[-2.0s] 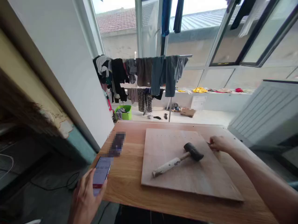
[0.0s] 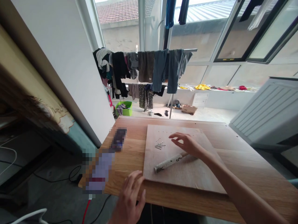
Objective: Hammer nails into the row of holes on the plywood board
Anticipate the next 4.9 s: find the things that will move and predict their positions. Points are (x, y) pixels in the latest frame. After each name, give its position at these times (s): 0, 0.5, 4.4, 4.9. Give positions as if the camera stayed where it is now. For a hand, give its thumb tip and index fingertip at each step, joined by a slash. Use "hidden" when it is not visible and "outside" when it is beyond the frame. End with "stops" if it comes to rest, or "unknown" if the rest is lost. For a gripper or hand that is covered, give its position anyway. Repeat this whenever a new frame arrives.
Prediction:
plywood board: (182, 156) (180, 157) (161, 155) (161, 155)
dark smartphone: (119, 139) (119, 139) (162, 122) (161, 123)
left hand: (142, 189)/(146, 178) (152, 187)/(152, 168) unknown

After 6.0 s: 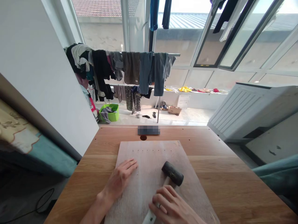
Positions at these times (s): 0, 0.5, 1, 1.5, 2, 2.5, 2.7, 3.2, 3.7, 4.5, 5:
rubber mallet: (164, 188) (169, 190) (156, 171) (152, 164) (148, 164) (148, 163) (148, 163) (147, 161) (142, 160) (142, 162) (147, 160)
left hand: (131, 169)/(139, 165) (133, 167)/(131, 156) (123, 161)/(124, 154) (124, 163)/(126, 164) (129, 152)/(130, 153) (128, 145)/(128, 144) (129, 147)/(130, 146) (128, 148)/(130, 148) (128, 147)/(129, 142) (128, 148)/(127, 139) (126, 162)/(127, 163)
right hand: (154, 208)/(149, 206) (169, 209)/(169, 207) (160, 182)/(156, 163) (145, 162)/(145, 162) (141, 161)/(141, 161) (142, 158)/(142, 160) (142, 158)/(142, 159) (141, 159)/(140, 155) (135, 155)/(136, 157) (135, 158)/(135, 158) (140, 159)/(140, 157)

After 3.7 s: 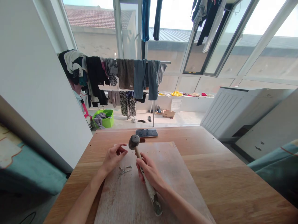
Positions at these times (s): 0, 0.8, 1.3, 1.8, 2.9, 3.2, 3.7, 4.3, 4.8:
rubber mallet: (142, 165) (142, 167) (147, 165) (150, 162) (152, 162) (149, 163) (148, 165) (149, 165) (155, 160)
left hand: (127, 151)/(127, 146) (126, 152)/(125, 143) (126, 167)/(127, 169) (129, 154)/(132, 149) (132, 151)/(133, 144) (132, 151)/(133, 144) (132, 151)/(133, 147) (131, 152)/(130, 147) (126, 170)/(132, 169)
right hand: (136, 158)/(137, 161) (136, 161)/(135, 161) (140, 163)/(140, 160) (144, 163)/(145, 161) (147, 162)/(145, 160) (145, 164)/(139, 154) (145, 167)/(138, 156) (146, 167)/(140, 159) (152, 159)/(151, 158)

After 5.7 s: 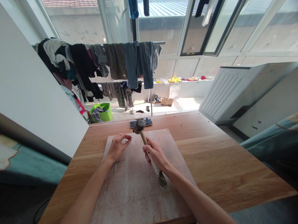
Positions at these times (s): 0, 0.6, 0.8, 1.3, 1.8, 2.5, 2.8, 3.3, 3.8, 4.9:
rubber mallet: (148, 148) (144, 152) (144, 154) (147, 149) (150, 147) (150, 146) (150, 147) (153, 151) (149, 156) (159, 146)
left hand: (130, 140)/(131, 139) (129, 142)/(130, 136) (130, 142)/(130, 135) (121, 164)/(123, 165) (119, 163)/(126, 159) (135, 138)/(137, 139) (135, 139)/(136, 140) (134, 140)/(136, 135) (128, 142)/(128, 134) (143, 153)/(149, 152)
right hand: (144, 148)/(143, 146) (141, 154)/(137, 151) (141, 155)/(136, 151) (144, 149)/(143, 148) (146, 146)/(145, 145) (147, 146)/(145, 145) (146, 147)/(145, 146) (148, 151)/(147, 150) (146, 157)/(142, 155) (155, 146)/(154, 145)

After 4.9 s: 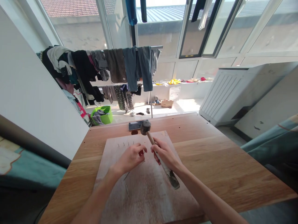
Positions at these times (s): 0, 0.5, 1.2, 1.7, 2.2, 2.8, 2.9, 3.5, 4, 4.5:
rubber mallet: (156, 148) (157, 149) (157, 150) (155, 153) (154, 155) (158, 150) (160, 149) (162, 147) (160, 154) (161, 153)
steel nail: (144, 153) (139, 141) stops
steel nail: hidden (142, 163) (142, 163) (142, 163) (142, 163) (148, 155) (147, 147) (145, 140) stops
left hand: (141, 155)/(147, 155) (138, 142)/(140, 143) (139, 142)/(140, 141) (138, 142)/(139, 131) (136, 149)/(135, 150) (143, 156)/(148, 157) (144, 149)/(148, 149) (144, 141)/(146, 140) (136, 144)/(136, 144) (125, 172)/(127, 176)
right hand: (151, 148)/(150, 147) (153, 149)/(154, 149) (153, 150)/(153, 150) (152, 154)/(144, 145) (152, 157)/(144, 147) (155, 151)/(149, 145) (157, 149)/(151, 143) (159, 146)/(155, 142) (157, 154)/(149, 147) (157, 153)/(150, 146)

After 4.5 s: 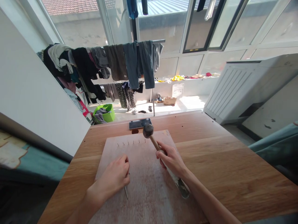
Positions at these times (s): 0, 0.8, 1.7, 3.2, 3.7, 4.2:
rubber mallet: (161, 154) (170, 145) (168, 152) (172, 151) stops
steel nail: (128, 174) (151, 138) (151, 139) (152, 141) hidden hidden
steel nail: (126, 192) (126, 192) (126, 192) (156, 156) (158, 137) (160, 137)
left hand: (124, 173)/(126, 176) (150, 139)/(152, 139) (150, 140)/(152, 134) (152, 156)/(157, 157) (157, 137)/(160, 138) (158, 138)/(161, 139)
right hand: (158, 154)/(150, 146) (166, 142)/(166, 144) (164, 151)/(157, 141) (167, 149)/(166, 149) (168, 148)/(165, 144) (169, 148)/(164, 144)

